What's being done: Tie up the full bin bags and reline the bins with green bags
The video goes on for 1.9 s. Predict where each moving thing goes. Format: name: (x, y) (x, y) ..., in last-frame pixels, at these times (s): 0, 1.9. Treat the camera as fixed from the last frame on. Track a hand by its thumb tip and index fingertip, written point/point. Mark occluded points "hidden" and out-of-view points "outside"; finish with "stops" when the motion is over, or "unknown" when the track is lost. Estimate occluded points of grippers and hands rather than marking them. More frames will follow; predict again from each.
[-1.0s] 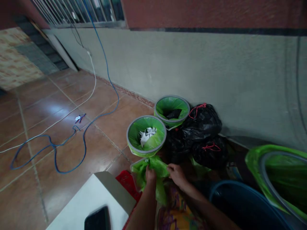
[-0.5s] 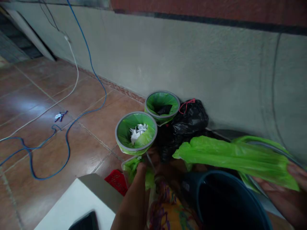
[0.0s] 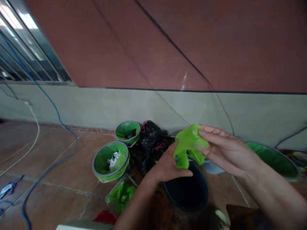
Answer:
green bin bag: (190, 146) (220, 204)
left hand: (188, 171)/(181, 147) (236, 190)/(218, 166)
right hand: (198, 131)/(194, 133) (249, 175)/(237, 171)

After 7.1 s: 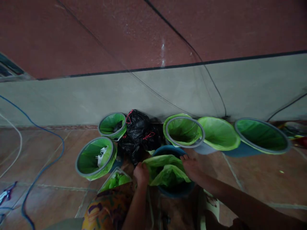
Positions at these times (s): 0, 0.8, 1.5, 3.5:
green bin bag: (166, 171) (163, 180) (163, 183) (168, 180)
left hand: (144, 167)/(144, 167) (142, 179)/(143, 173) (137, 174)/(141, 171) (154, 159)/(155, 163)
right hand: (187, 163)/(181, 160) (185, 173)/(182, 165) (166, 172)/(167, 172) (180, 162)/(180, 167)

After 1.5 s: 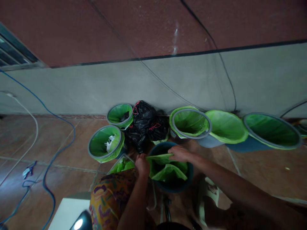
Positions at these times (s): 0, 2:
left hand: (144, 159)/(147, 157) (160, 146)/(161, 151)
right hand: (171, 158)/(172, 159) (185, 151)/(184, 155)

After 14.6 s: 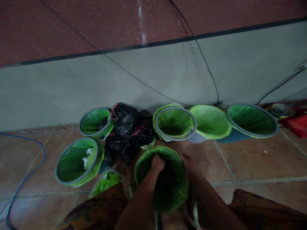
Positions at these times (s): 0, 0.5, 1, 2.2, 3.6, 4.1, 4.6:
left hand: (161, 161)/(159, 156) (169, 165)/(169, 159) (157, 154)/(159, 153) (160, 145)/(160, 145) unknown

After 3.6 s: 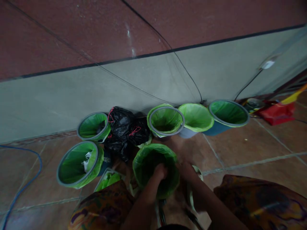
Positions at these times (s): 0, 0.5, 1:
right hand: (176, 163)/(177, 163) (175, 144)/(175, 144) (177, 131)/(178, 132)

